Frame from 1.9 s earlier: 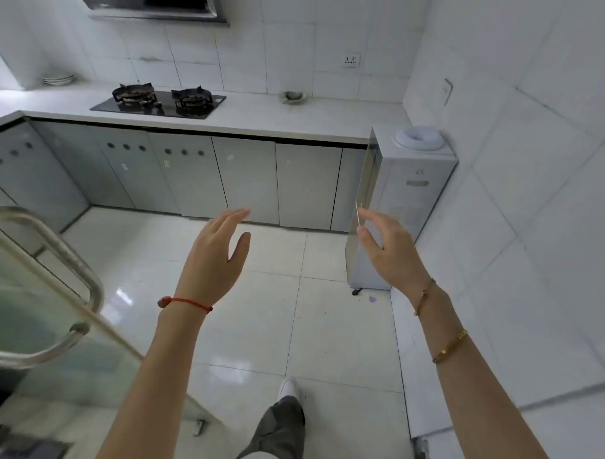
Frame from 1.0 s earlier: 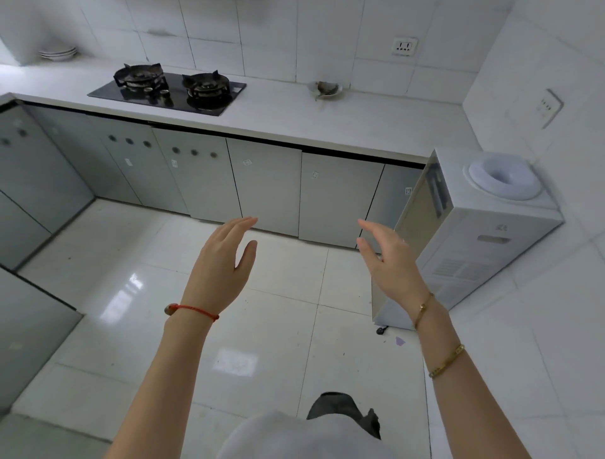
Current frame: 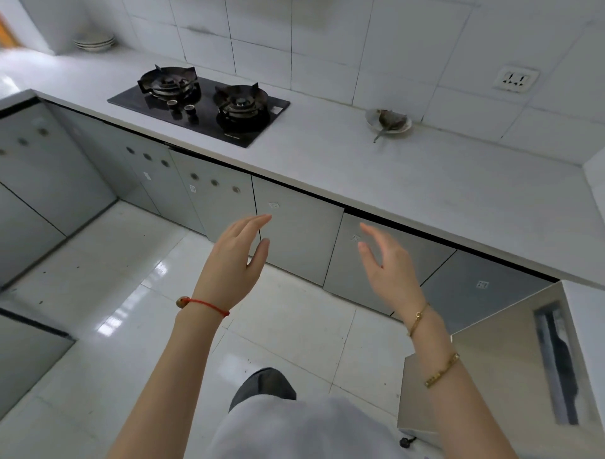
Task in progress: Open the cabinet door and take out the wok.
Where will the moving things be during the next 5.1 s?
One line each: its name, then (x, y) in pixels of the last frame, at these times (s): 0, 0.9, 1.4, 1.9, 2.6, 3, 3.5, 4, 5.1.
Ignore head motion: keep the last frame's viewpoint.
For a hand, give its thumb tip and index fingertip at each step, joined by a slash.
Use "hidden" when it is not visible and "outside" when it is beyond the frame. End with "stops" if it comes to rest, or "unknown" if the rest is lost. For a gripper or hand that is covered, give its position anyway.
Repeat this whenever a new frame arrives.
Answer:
grey cabinet door with black trim: (386, 265) (386, 265) (386, 265) (386, 265) (386, 265) (386, 265) (382, 259) (380, 267) (393, 309)
left hand: (265, 240)/(268, 218) (292, 137)/(302, 126) (292, 172)/(301, 164) (298, 226)/(305, 219) (324, 233)/(329, 224) (333, 232)/(338, 222) (336, 235)/(340, 222) (333, 249)/(337, 235) (351, 310)/(354, 303)
right hand: (361, 243)/(361, 225) (345, 159)/(350, 153) (339, 195)/(345, 190) (331, 238)/(335, 233) (343, 233)/(347, 229) (355, 216)/(353, 214) (350, 211)/(345, 211) (342, 220)/(339, 228) (361, 286)/(370, 293)

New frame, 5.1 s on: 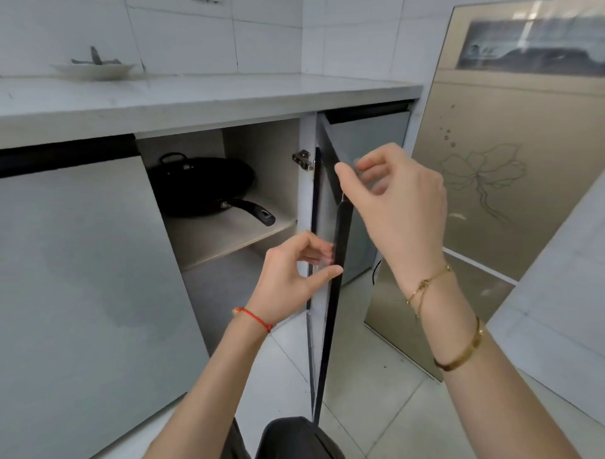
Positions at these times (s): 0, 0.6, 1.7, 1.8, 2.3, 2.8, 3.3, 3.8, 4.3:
grey cabinet door with black trim: (330, 265) (357, 255) (370, 239) (370, 242) (370, 244) (386, 234) stops
left hand: (341, 269)/(333, 254) (433, 253)/(424, 241) (478, 248)/(472, 210) (473, 248)/(471, 213) (434, 238)/(437, 208) (328, 228)/(327, 202) (238, 219)/(232, 213) (233, 205)/(234, 212) (241, 202)/(248, 205)
right hand: (342, 158)/(359, 168) (470, 164)/(468, 157) (516, 151)/(510, 150) (515, 151)/(511, 148) (497, 149)/(496, 138) (371, 179)/(368, 168) (280, 196)/(280, 193) (250, 199)/(258, 196) (239, 206)/(246, 216)

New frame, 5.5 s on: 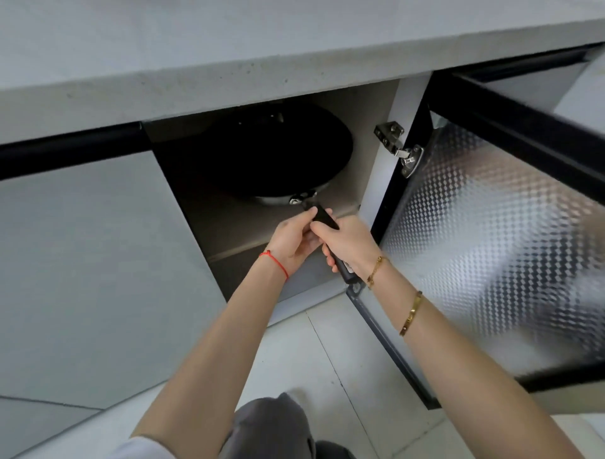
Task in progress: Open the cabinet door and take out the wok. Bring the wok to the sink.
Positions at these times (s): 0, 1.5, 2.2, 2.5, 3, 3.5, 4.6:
black wok: (276, 153) (432, 334) hidden hidden hidden hidden hidden

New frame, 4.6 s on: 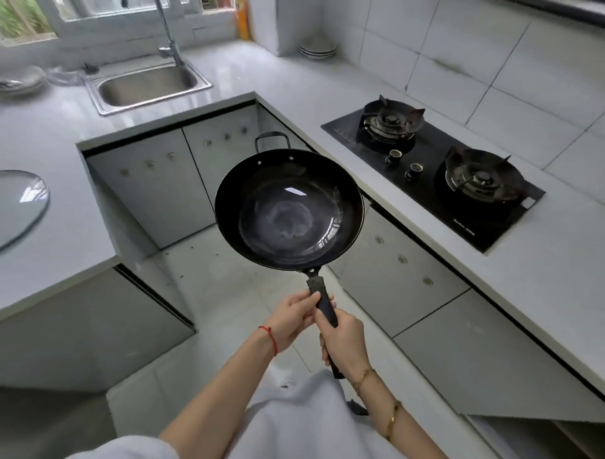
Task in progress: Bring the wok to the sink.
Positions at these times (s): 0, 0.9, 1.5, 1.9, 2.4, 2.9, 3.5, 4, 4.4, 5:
black wok: (289, 210) (259, 107) (272, 66) (286, 47) (308, 44) (321, 53) (323, 58) stops
left hand: (319, 295)/(329, 294) (288, 159)/(296, 162) (288, 106)/(295, 110) (285, 82)/(291, 85) (289, 74)/(295, 80) (296, 80)/(301, 83) (296, 83)/(301, 87) (295, 84)/(301, 90) (290, 82)/(295, 89) (289, 81)/(293, 89)
right hand: (317, 310)/(321, 331) (287, 167)/(290, 181) (286, 113)/(286, 122) (281, 87)/(277, 95) (283, 75)/(279, 83) (290, 79)/(286, 87) (290, 82)/(287, 90) (289, 86)/(286, 96) (295, 88)/(291, 99) (302, 88)/(294, 98)

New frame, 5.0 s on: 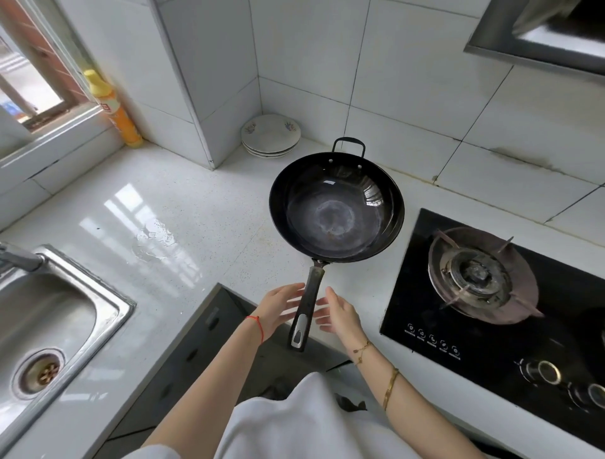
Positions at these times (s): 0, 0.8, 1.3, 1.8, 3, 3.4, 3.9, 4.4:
black wok: (337, 207) (332, 205) (327, 201) (303, 194) (111, 333) (19, 376) outside outside
left hand: (300, 286)/(307, 288) (321, 279)/(329, 286) (321, 284)/(327, 288) (318, 282)/(325, 285) (215, 382)/(225, 376) (143, 405)/(158, 397) (35, 433)/(52, 423) (8, 440)/(26, 430)
right hand: (328, 288)/(317, 302) (304, 287)/(299, 298) (302, 293)/(301, 304) (301, 296)/(301, 304) (215, 411)/(224, 424) (149, 431)/(160, 442) outside outside

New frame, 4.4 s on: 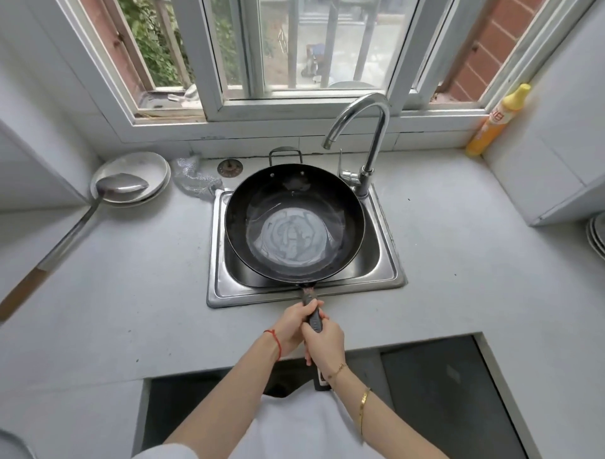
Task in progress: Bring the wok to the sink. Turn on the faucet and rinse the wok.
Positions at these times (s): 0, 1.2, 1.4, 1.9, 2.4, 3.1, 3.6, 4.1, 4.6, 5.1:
right hand: (303, 320)/(304, 325) (314, 321)/(330, 341) (336, 279)/(344, 300) (354, 175)/(355, 168) (339, 164)/(343, 155) (331, 172)/(332, 162) (345, 194)/(337, 196) (345, 270)/(347, 282) (313, 327)/(315, 340) (309, 330)/(307, 341)

